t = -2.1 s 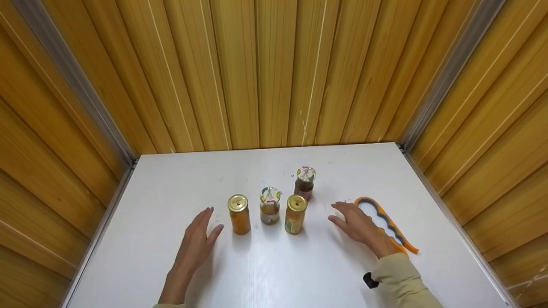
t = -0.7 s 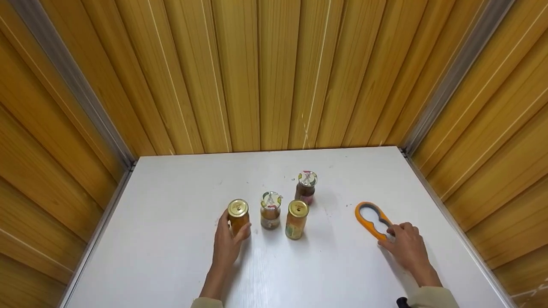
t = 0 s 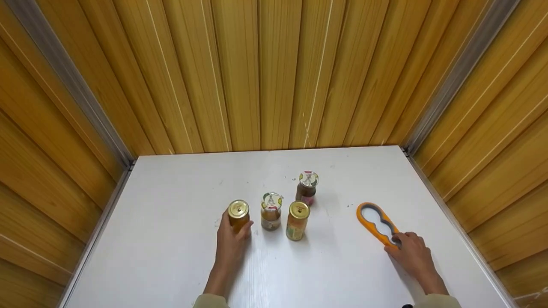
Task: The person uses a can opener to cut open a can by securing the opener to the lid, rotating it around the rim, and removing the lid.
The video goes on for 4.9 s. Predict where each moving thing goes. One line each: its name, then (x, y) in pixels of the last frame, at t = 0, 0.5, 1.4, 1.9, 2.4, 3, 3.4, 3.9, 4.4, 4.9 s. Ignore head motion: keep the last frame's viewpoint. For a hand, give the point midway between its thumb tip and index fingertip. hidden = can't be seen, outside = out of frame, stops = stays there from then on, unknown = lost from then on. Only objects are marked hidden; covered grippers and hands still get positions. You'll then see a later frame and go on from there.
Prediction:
orange and gray jar opener: (384, 228) (384, 228) (382, 222) (373, 212) (362, 206) (336, 209) (308, 225) (292, 241) (289, 246) (289, 246)
glass jar of orange jam: (240, 222) (240, 223) (241, 229) (244, 236) (249, 242) (278, 258) (287, 261) (288, 260) (289, 264) (289, 265)
gold metal jar lid: (238, 209) (238, 209) (240, 216) (243, 224) (248, 230) (278, 245) (289, 247) stops
left hand: (247, 216) (247, 217) (248, 224) (252, 232) (257, 237) (287, 253) (298, 255) stops
right hand: (394, 247) (394, 248) (396, 242) (388, 234) (379, 229) (356, 231) (330, 244) (316, 258) (311, 263) (308, 252)

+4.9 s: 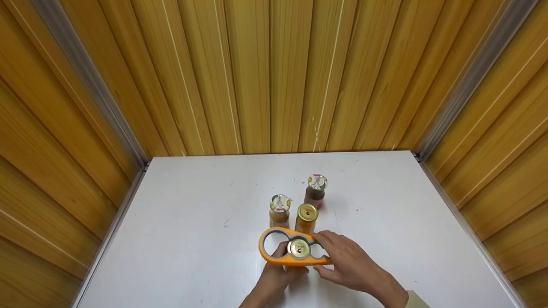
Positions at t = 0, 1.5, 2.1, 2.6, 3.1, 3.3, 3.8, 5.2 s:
left hand: (308, 258) (308, 262) (311, 260) (311, 258) (313, 257) (311, 257) (310, 263) (298, 263)
right hand: (316, 255) (325, 263) (327, 262) (326, 262) (326, 259) (324, 257) (323, 252) (325, 246)

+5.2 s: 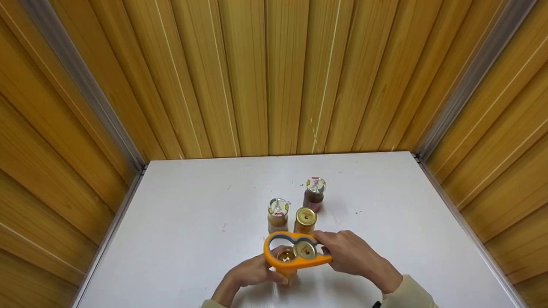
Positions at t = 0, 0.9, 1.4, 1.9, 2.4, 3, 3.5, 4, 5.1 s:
orange and gray jar opener: (302, 250) (321, 251) (323, 250) (325, 248) (326, 248) (327, 247) (329, 247) (325, 246) (317, 249)
glass jar of orange jam: (288, 268) (229, 240) (222, 215) (219, 198) (216, 190) stops
gold metal jar lid: (305, 250) (322, 251) (325, 250) (326, 249) (327, 249) (327, 248) (329, 247) (326, 247) (318, 250)
left hand: (296, 269) (237, 238) (228, 212) (224, 195) (220, 189) (220, 188) (219, 191) (216, 204) (291, 240)
right hand: (324, 251) (340, 254) (342, 255) (344, 253) (344, 253) (345, 251) (347, 252) (344, 251) (337, 253)

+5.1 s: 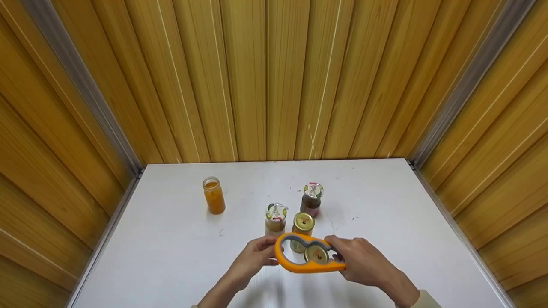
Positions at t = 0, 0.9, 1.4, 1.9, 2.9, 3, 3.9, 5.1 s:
orange and gray jar opener: (314, 254) (306, 261) (305, 265) (305, 267) (305, 268) (306, 268) (311, 265) (312, 265)
gold metal jar lid: (316, 255) (309, 262) (308, 265) (307, 267) (288, 270) (281, 267) (206, 217) (213, 226)
left hand: (289, 245) (311, 254) (315, 256) (313, 263) (293, 273) (285, 268) (210, 216) (219, 232)
right hand: (334, 258) (324, 264) (322, 266) (322, 269) (321, 270) (321, 270) (327, 268) (328, 269)

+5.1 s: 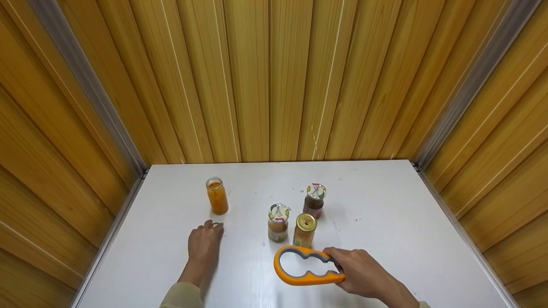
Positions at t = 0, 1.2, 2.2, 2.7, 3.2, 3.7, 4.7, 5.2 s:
orange and gray jar opener: (314, 266) (319, 265) (329, 261) (330, 260) (331, 260) (330, 260) (328, 259) (323, 257)
labeled jam jar with gold lid: (304, 233) (304, 233) (304, 233) (304, 233) (305, 234) (304, 234) (287, 255) (279, 264)
left hand: (222, 232) (224, 233) (280, 240) (305, 236) (311, 232) (310, 231) (301, 250) (292, 259)
right hand: (331, 270) (336, 271) (345, 266) (347, 266) (348, 266) (347, 266) (345, 266) (339, 263)

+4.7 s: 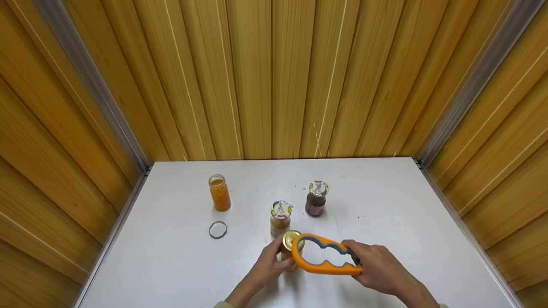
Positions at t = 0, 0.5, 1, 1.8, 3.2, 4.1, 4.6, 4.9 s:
orange and gray jar opener: (330, 256) (325, 254) (316, 251) (288, 250) (280, 253) (281, 254) stops
labeled jam jar with gold lid: (289, 252) (281, 261) (278, 266) (280, 264) (280, 266) (283, 265) stops
left hand: (303, 247) (294, 255) (289, 260) (291, 261) (290, 260) (286, 265) (292, 267) (295, 266)
right hand: (347, 262) (342, 260) (333, 257) (308, 255) (302, 259) (306, 265) (304, 269) (306, 271)

